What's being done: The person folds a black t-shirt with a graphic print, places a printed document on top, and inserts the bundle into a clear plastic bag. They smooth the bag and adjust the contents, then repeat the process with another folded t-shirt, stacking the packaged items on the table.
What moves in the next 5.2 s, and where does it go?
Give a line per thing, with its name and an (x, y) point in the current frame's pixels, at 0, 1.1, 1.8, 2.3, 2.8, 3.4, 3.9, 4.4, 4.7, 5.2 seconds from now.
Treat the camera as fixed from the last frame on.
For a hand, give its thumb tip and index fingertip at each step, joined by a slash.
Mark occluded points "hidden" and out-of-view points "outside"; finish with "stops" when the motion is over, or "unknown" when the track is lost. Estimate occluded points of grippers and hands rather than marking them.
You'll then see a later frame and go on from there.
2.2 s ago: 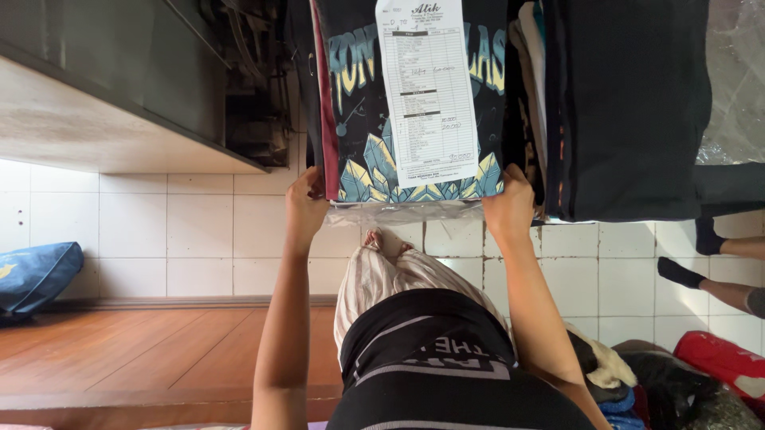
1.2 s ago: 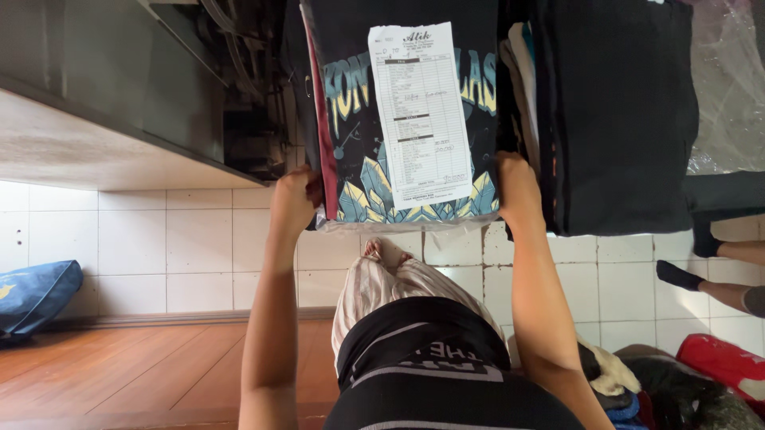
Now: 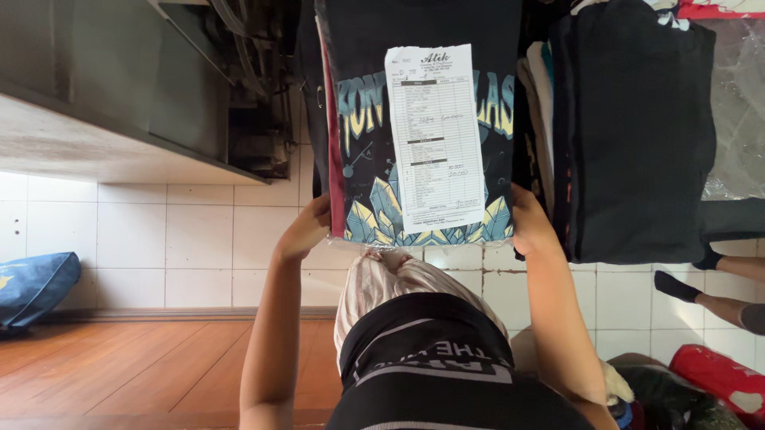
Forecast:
stack of folded clothes with black graphic t-shirt and receipt: (421, 113) (423, 105) (435, 104) (430, 107) (420, 117) (421, 118) (415, 120) (430, 108) (425, 111) (422, 125)
clear plastic bag: (418, 244) (423, 245) (427, 238) (423, 240) (420, 259) (419, 264) (415, 261) (419, 241) (414, 239) (422, 242)
left hand: (342, 210)/(352, 197) (340, 215)/(348, 200) (334, 192)/(341, 184) (334, 175)/(341, 170) (335, 185)/(338, 173) (336, 185)/(337, 177) (327, 166)/(332, 160) (326, 178)/(328, 165) (321, 177)/(325, 166) (309, 188)/(305, 175)
right hand: (489, 200)/(484, 184) (486, 213)/(480, 196) (515, 184)/(513, 181) (514, 183)/(509, 174) (507, 174)/(503, 173) (505, 190)/(498, 176) (497, 162)/(495, 160) (501, 173)/(496, 160) (501, 171)/(498, 160) (527, 196)/(526, 178)

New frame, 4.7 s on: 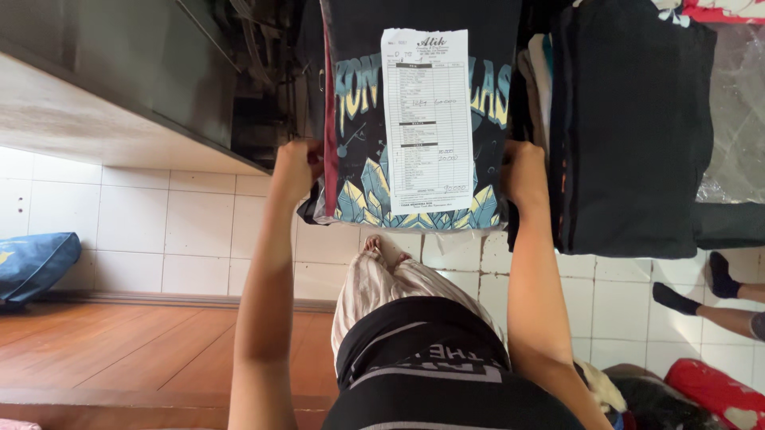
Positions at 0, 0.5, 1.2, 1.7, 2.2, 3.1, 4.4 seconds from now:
clear plastic bag: (409, 227) (414, 229) (407, 224) (401, 221) (400, 222) (443, 219) (394, 196)
left hand: (320, 161)/(325, 150) (306, 170)/(302, 157) (376, 238)/(382, 223) (373, 237)/(385, 224) (370, 225)/(370, 219) (375, 225)/(366, 225) (296, 146)/(300, 155)
right hand: (500, 164)/(498, 153) (520, 188)/(520, 169) (437, 228)/(439, 221) (467, 235)/(469, 222) (483, 210)/(481, 200) (487, 177)/(496, 172) (502, 156)/(495, 149)

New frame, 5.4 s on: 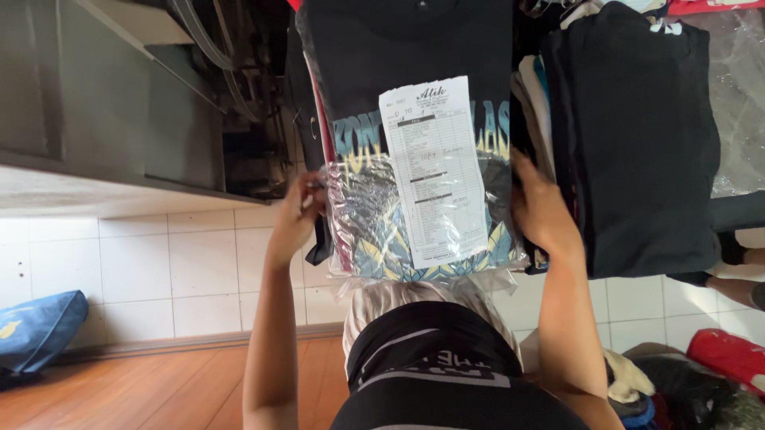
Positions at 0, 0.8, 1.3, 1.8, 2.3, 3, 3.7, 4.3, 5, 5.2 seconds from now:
stack of folded clothes with black graphic t-shirt and receipt: (416, 134) (401, 157) (406, 153) (407, 132) (407, 129) (394, 131) (394, 131) (387, 134) (389, 165) (391, 173)
clear plastic bag: (423, 219) (413, 250) (417, 243) (422, 224) (415, 218) (407, 195) (396, 189) (398, 185) (401, 220) (401, 225)
left hand: (318, 198)/(321, 180) (323, 235)/(323, 209) (335, 242)/(335, 222) (331, 220)/(336, 206) (325, 196)/(326, 179) (307, 167)/(307, 153) (288, 123)/(285, 127) (302, 167)/(318, 169) (329, 177)/(329, 185) (331, 183)/(333, 190)
right hand: (519, 191)/(510, 149) (483, 184)/(477, 175) (483, 182)/(476, 171) (497, 162)/(488, 148) (489, 148)/(476, 140) (484, 121)/(482, 109) (472, 82)/(476, 86) (479, 135)/(457, 153) (455, 158)/(451, 175) (456, 157)/(444, 174)

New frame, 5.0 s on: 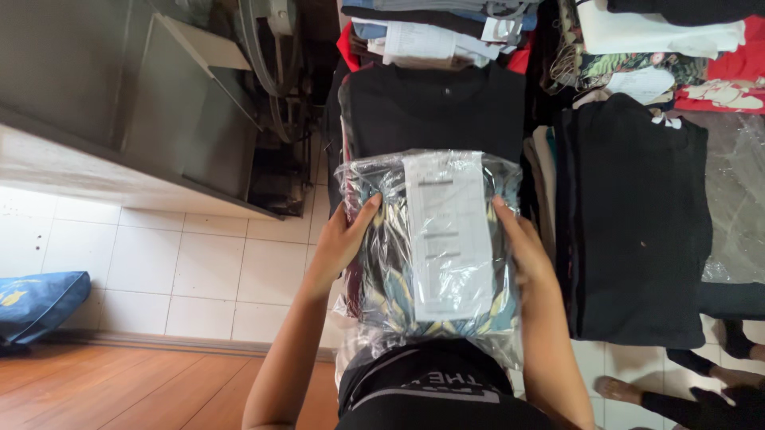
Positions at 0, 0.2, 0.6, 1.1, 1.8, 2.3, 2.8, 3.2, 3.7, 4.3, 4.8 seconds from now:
stack of folded clothes with black graphic t-shirt and receipt: (430, 197) (431, 206) (422, 196) (425, 194) (425, 189) (390, 172) (342, 160) stops
clear plastic bag: (430, 251) (429, 256) (420, 247) (423, 254) (429, 237) (397, 226) (353, 205) stops
left hand: (374, 200)/(370, 205) (375, 205)/(372, 210) (358, 183)/(359, 184) (335, 208)/(349, 196) (326, 174)/(349, 167) (301, 144)/(290, 109) (526, 199)/(544, 133) (676, 177)/(693, 116) (716, 127)/(735, 74) (724, 124)/(736, 71) (734, 118)/(762, 60)
right hand: (497, 203)/(487, 217) (498, 203)/(480, 215) (492, 180)/(471, 195) (516, 165)/(489, 172) (495, 156)/(482, 161) (475, 159)/(504, 133) (513, 204)/(556, 144) (688, 187)/(744, 139) (739, 121)/outside (737, 124)/outside (746, 121)/outside

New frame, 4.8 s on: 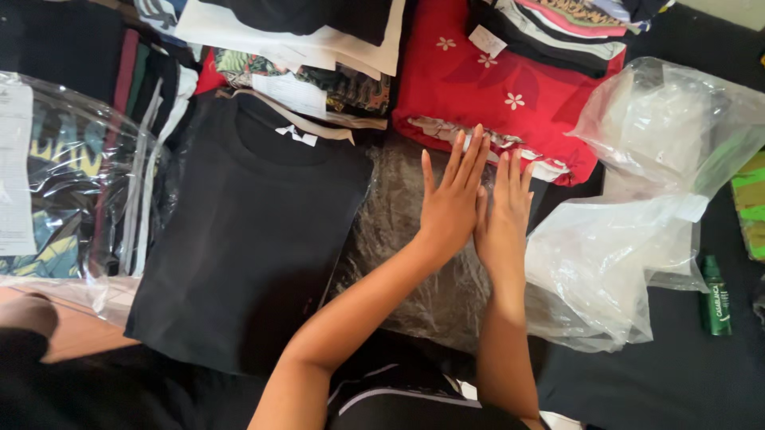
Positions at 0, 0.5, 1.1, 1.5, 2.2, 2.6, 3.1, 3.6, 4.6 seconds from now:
stack of folded clothes with plain black t-shirt: (251, 233) (251, 233) (251, 233) (251, 233) (225, 230) (238, 234) (252, 229) (339, 225) (460, 195)
left hand: (477, 188)/(483, 140) (483, 187)/(500, 139) (374, 230)/(368, 182) (250, 239)/(237, 200) (196, 260)/(203, 234) (204, 251)/(215, 235) (208, 227)/(228, 221) (278, 237)/(288, 221) (341, 271)/(335, 237)
right hand: (482, 193)/(506, 157) (488, 192)/(509, 148) (377, 230)/(375, 185) (315, 244)/(327, 202) (344, 294)/(367, 295) (332, 284)/(347, 283) (321, 276)/(348, 277) (407, 272)/(429, 277) (383, 265)/(408, 235)

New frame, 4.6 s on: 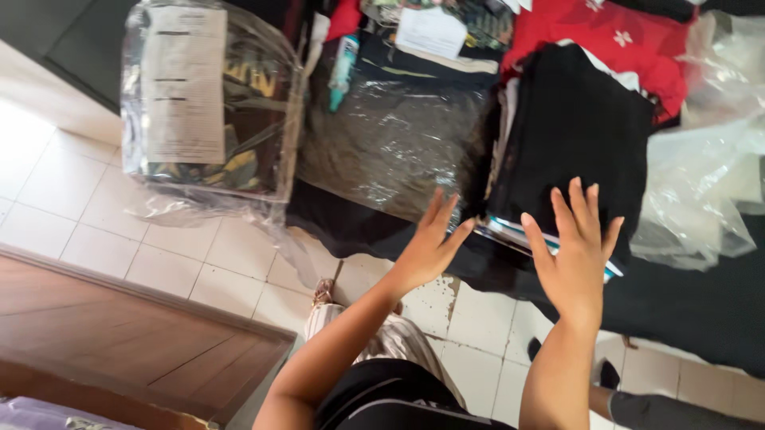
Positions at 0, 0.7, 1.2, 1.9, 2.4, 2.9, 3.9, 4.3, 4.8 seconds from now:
stack of folded clothes with black graphic t-shirt and receipt: (215, 72) (215, 72) (220, 98) (229, 127) (302, 118) (268, 119) (286, 176) (265, 181) (211, 199)
clear plastic bag: (213, 107) (213, 107) (228, 139) (199, 170) (267, 105) (250, 107) (253, 142) (247, 136) (220, 163)
left hand: (468, 225)/(452, 195) (128, 158)/(137, 149) (162, 78)/(211, 101) (184, 80)/(198, 79) (369, 89)/(365, 57) (174, 190)/(174, 187) (227, 190)/(225, 176) (195, 179)/(206, 166) (166, 188)/(106, 147)
right hand: (522, 216)/(550, 186) (343, 178)/(353, 167) (304, 81)/(312, 101) (282, 195)/(316, 177) (295, 179)/(286, 183) (365, 100)/(364, 95) (326, 132)/(349, 140) (315, 163)/(340, 169) (289, 157)/(309, 120)

